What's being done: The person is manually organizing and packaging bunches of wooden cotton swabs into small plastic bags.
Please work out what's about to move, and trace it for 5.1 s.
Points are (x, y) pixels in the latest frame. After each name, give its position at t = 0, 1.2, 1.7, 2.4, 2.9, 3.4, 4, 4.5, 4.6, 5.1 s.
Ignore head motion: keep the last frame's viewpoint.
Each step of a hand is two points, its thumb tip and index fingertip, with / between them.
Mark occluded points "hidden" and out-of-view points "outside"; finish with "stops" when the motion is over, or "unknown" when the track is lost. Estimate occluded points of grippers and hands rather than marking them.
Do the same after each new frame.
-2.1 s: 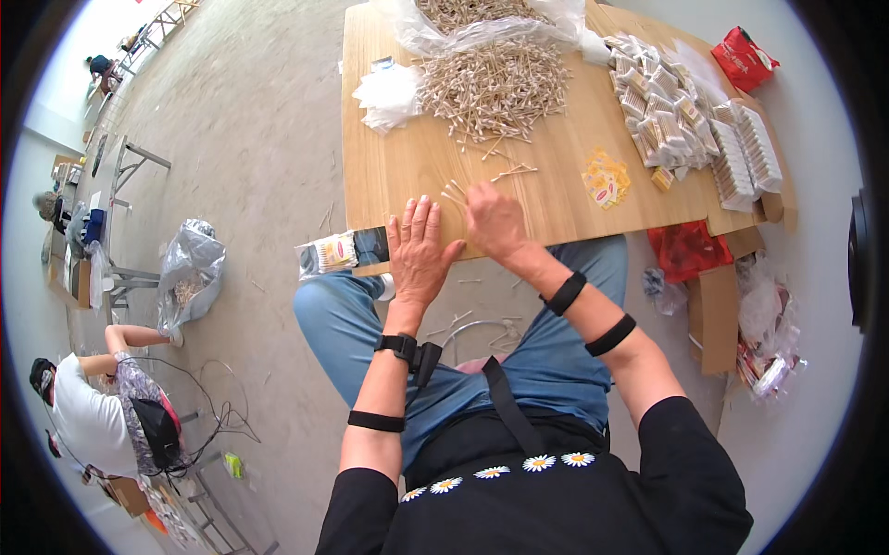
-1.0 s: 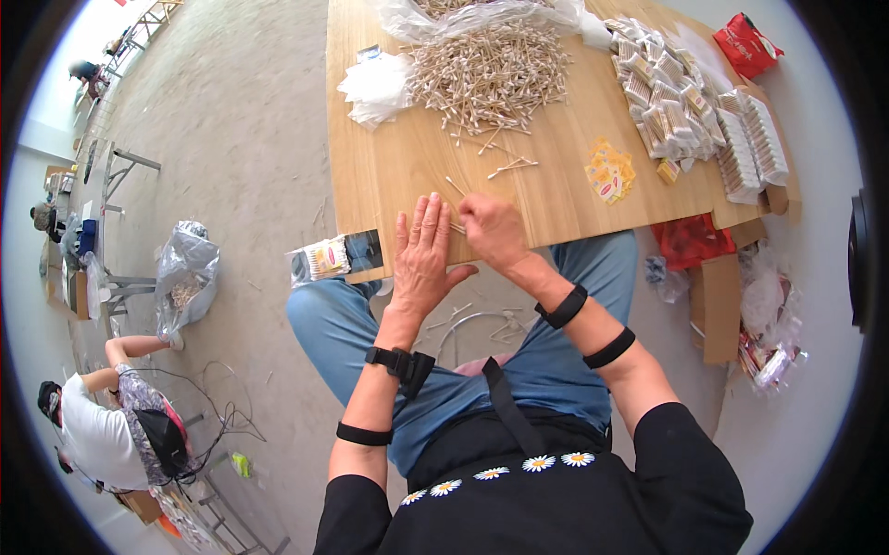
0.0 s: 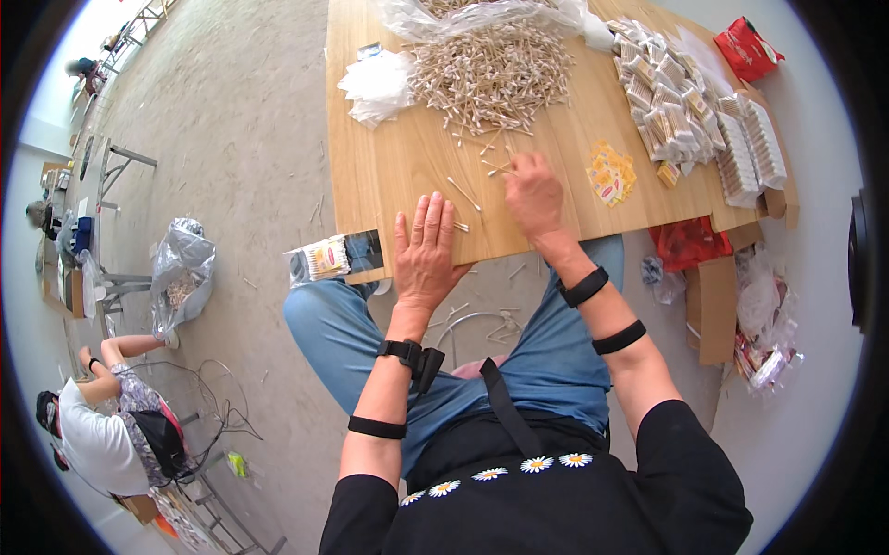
right hand: (509, 176)/(514, 172) (470, 196)/(476, 191) (474, 199)/(474, 194) (515, 167)/(521, 159) (465, 201)/(467, 199) (475, 182)/(478, 176) (499, 170)/(494, 166) (494, 199)/(490, 180) (494, 192)/(490, 180) (497, 169)/(492, 171)

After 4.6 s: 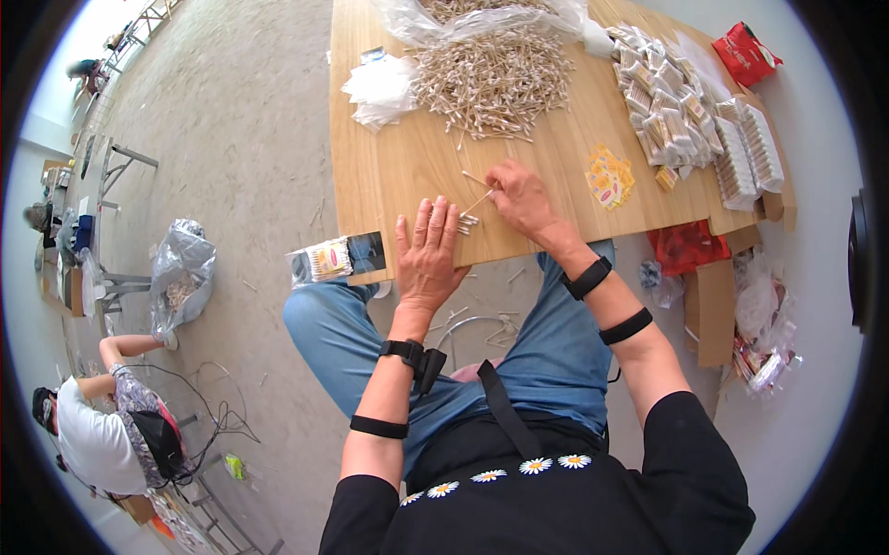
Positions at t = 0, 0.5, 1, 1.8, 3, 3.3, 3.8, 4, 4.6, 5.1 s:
right hand: (494, 197)/(490, 184) (496, 174)/(492, 176) (484, 200)/(481, 194) (459, 167)/(468, 161) (465, 179)/(468, 174) (466, 199)/(469, 196) (489, 173)/(489, 169) (471, 174)/(473, 171) (456, 180)/(463, 176) (490, 155)/(494, 151)

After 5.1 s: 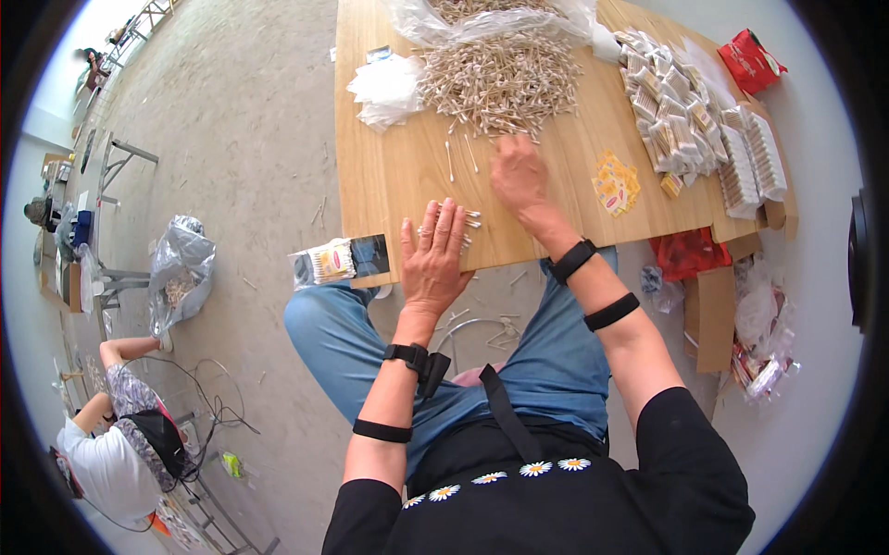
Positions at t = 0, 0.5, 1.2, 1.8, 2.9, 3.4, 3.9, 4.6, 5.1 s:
bunch of wooden cotton swabs: (466, 227) (464, 227) (459, 228) (460, 228) hidden (420, 234) (408, 238) (420, 239) (430, 239)
right hand: (499, 157)/(503, 154) (466, 193)/(466, 191) (466, 208)/(464, 206) (467, 211)/(458, 190) (446, 261)/(435, 215) (448, 255)/(438, 211) (423, 265)/(421, 219) (436, 263)/(427, 218) (444, 278)/(441, 210)

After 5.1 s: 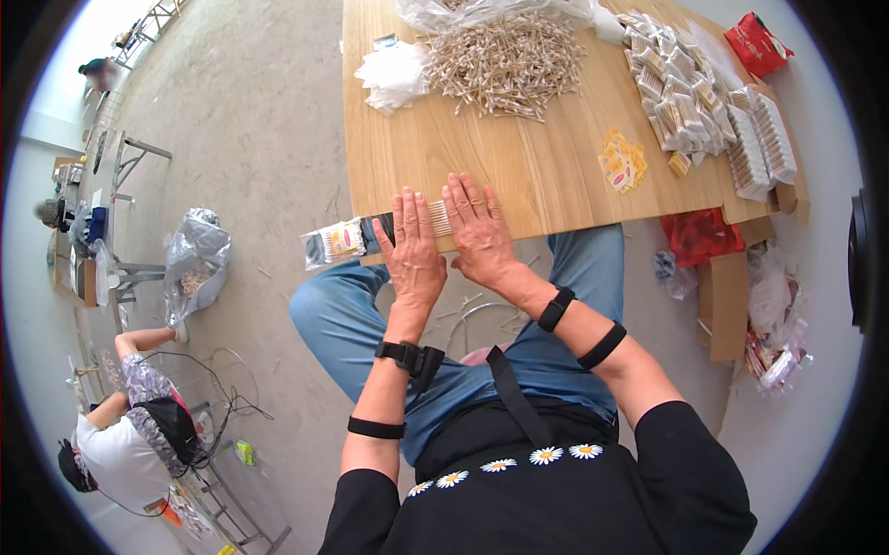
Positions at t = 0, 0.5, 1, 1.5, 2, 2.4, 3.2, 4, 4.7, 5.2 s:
bunch of wooden cotton swabs: (439, 218) (427, 221) (414, 224) (420, 223) (425, 222) (411, 225) (381, 232) (367, 231) (385, 227) (378, 231)

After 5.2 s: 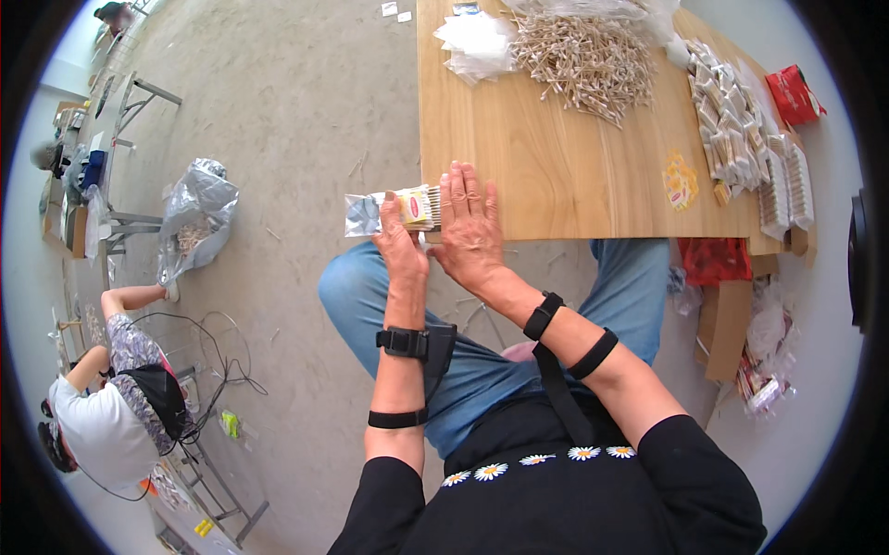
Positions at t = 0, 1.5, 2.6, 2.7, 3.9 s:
left hand: (385, 197)/(393, 196) (367, 193)/(369, 200) (365, 206)/(386, 205) (369, 205)/(389, 205) (362, 199)/(382, 193)
right hand: (432, 250)/(449, 179) (435, 250)/(432, 175) (433, 256)/(435, 188) (434, 257)/(434, 191) (439, 237)/(439, 206)

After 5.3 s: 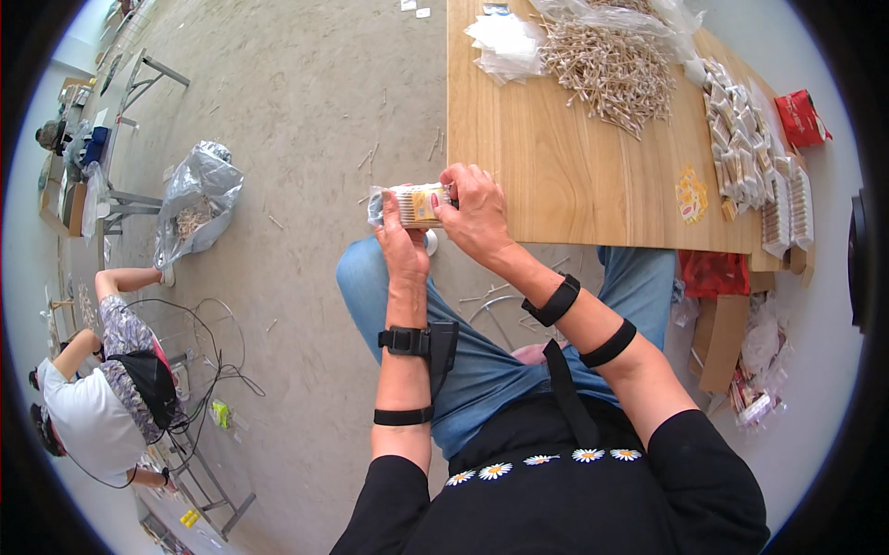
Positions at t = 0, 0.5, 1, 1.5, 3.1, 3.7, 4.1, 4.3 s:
left hand: (383, 192)/(403, 188) (384, 194)/(404, 190) (383, 193)/(403, 191) (385, 195)/(402, 192) (399, 190)/(408, 189) (399, 189)/(404, 191) (409, 188)/(408, 192) (411, 190)/(410, 193)
right hand: (438, 200)/(446, 184) (434, 199)/(442, 181) (434, 199)/(445, 186) (433, 199)/(443, 184) (449, 249)/(458, 175) (443, 244)/(457, 174) (446, 223)/(458, 172) (445, 219)/(452, 175)

